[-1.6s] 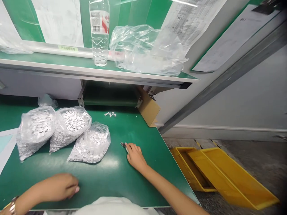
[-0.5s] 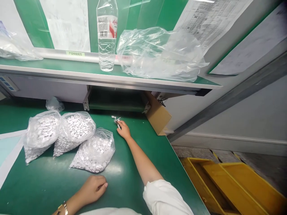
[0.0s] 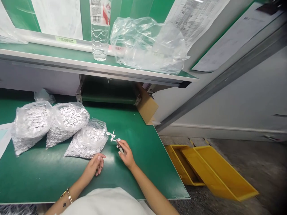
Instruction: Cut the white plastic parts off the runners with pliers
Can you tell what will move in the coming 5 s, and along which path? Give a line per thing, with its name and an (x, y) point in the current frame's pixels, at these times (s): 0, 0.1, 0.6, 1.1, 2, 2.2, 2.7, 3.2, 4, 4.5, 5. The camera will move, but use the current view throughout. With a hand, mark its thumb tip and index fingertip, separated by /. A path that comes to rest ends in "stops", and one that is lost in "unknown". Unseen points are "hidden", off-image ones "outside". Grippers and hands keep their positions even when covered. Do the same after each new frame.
black-handled cutting pliers: (121, 149) (120, 157) (113, 177) (109, 174) (111, 176) (111, 177) (110, 175) (110, 174) (110, 172) (109, 169) (109, 170)
white plastic runner: (112, 137) (111, 145) (101, 168) (104, 166) (107, 158) (107, 157) (106, 156) (107, 155) (106, 155) (106, 156) (115, 153)
small white plastic part: hidden hidden (92, 169) (97, 167) (98, 167) (98, 167) (98, 167) (98, 165) (98, 165) (100, 163) (100, 163)
left hand: (101, 155)/(104, 159) (102, 158)/(105, 163) (101, 155)/(96, 165) (101, 159)/(93, 170) (95, 158)/(96, 170) (94, 158)/(97, 170) (95, 157)/(97, 168) (96, 156)/(98, 166) (96, 157)/(98, 166) (101, 158)/(98, 168) (101, 157)/(98, 167)
right hand: (119, 151)/(115, 141) (120, 160)/(115, 149) (116, 180)/(107, 173) (116, 176)/(107, 172) (111, 175)/(108, 166) (111, 176)/(108, 167) (111, 176)/(108, 168) (111, 175)/(107, 166) stops

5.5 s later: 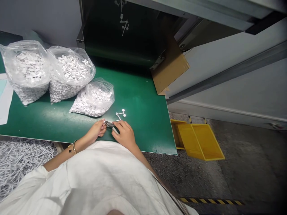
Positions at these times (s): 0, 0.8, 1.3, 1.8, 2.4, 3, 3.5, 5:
black-handled cutting pliers: (113, 127) (111, 133) (125, 133) (128, 128) (125, 121) (119, 126) (118, 127) (117, 122)
white plastic runner: (120, 115) (120, 115) (120, 115) (121, 119) (112, 117) (112, 124) (112, 126) (110, 134)
right hand: (115, 129)/(112, 124) (112, 134)/(109, 131) (122, 132)/(122, 129) (125, 128)/(125, 125) (123, 124)/(122, 120) (116, 127)/(114, 121) (116, 128)/(114, 122) (118, 126)/(116, 122)

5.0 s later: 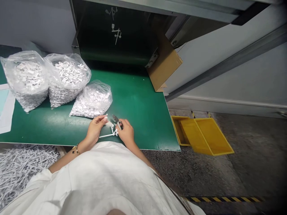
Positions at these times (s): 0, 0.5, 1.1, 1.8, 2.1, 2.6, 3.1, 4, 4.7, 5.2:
black-handled cutting pliers: (117, 122) (114, 124) (122, 122) (115, 124) (113, 125) (114, 126) (115, 126) (117, 127) stops
white plastic runner: (112, 133) (112, 133) (108, 135) (105, 116) (103, 115) (104, 115) (103, 117) (118, 116) stops
small white plastic part: (106, 116) (67, 70) hidden hidden hidden hidden hidden hidden hidden hidden
small round white plastic part: hidden hidden hidden (102, 117) (103, 118) (104, 119) (105, 121) (104, 115) (108, 121) (108, 122)
left hand: (107, 118)/(106, 116) (70, 75)/(66, 68) (108, 130)/(112, 130) (105, 118)/(105, 117) (106, 118)/(105, 118) (107, 119)/(106, 119) (107, 120)/(106, 120) (106, 115)/(105, 113) (109, 120)/(108, 121) (109, 121)/(107, 122)

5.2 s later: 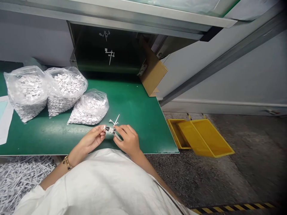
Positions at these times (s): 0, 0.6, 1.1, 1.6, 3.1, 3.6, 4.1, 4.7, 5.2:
black-handled cutting pliers: (114, 133) (112, 137) (115, 147) (122, 139) (135, 131) (132, 129) (133, 128) (133, 129) (126, 133)
white plastic runner: (115, 121) (115, 121) (118, 118) (108, 134) hidden hidden hidden hidden hidden
white plastic runner: (110, 56) (110, 56) (110, 56) (110, 56) (110, 56) (109, 69) (128, 97) (125, 115) (122, 114)
small round white plastic part: (104, 128) (95, 102) hidden hidden hidden hidden hidden hidden hidden
left hand: (106, 127)/(104, 128) (95, 105)/(95, 103) (117, 126)/(122, 123) (109, 144)/(112, 139) (104, 98)/(107, 96) (101, 66)/(103, 64) (117, 100)/(119, 101) (116, 119)/(117, 118) (115, 123)/(116, 121)
right hand: (116, 134)/(113, 128) (113, 138)/(110, 135) (114, 147)/(112, 143) (119, 140)/(118, 137) (132, 132)/(131, 128) (133, 131)/(131, 126) (133, 130)/(131, 127) (132, 131)/(131, 126) (128, 136)/(125, 130)

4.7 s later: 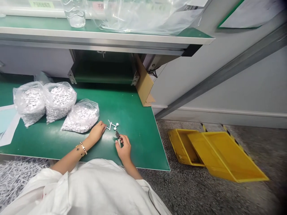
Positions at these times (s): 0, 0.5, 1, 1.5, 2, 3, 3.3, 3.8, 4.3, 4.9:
black-handled cutting pliers: (119, 139) (112, 143) (110, 144) (110, 144) (111, 144) (108, 144) stops
white plastic runner: (111, 125) (105, 125) (105, 130) (106, 132) (106, 132) (111, 135) stops
small white plastic part: (106, 127) (101, 131) (100, 138) (101, 139) (100, 139) (99, 140) (99, 140) (99, 141) (100, 141) (100, 139)
left hand: (105, 128)/(107, 127) (101, 132)/(102, 130) (99, 139)/(101, 136) (99, 140)/(102, 137) (99, 140)/(102, 138) (99, 142)/(100, 140) (99, 141)/(101, 139) (99, 142)/(101, 140) (100, 143)/(102, 142) (100, 140)/(102, 137)
right hand: (118, 141)/(117, 136) (113, 145)/(111, 140) (111, 145)/(109, 140) (111, 145)/(108, 139) (112, 145)/(109, 139) (111, 147)/(107, 142) (110, 146)/(106, 142) (109, 146)/(106, 141) (110, 147)/(106, 141) (108, 148)/(105, 144)

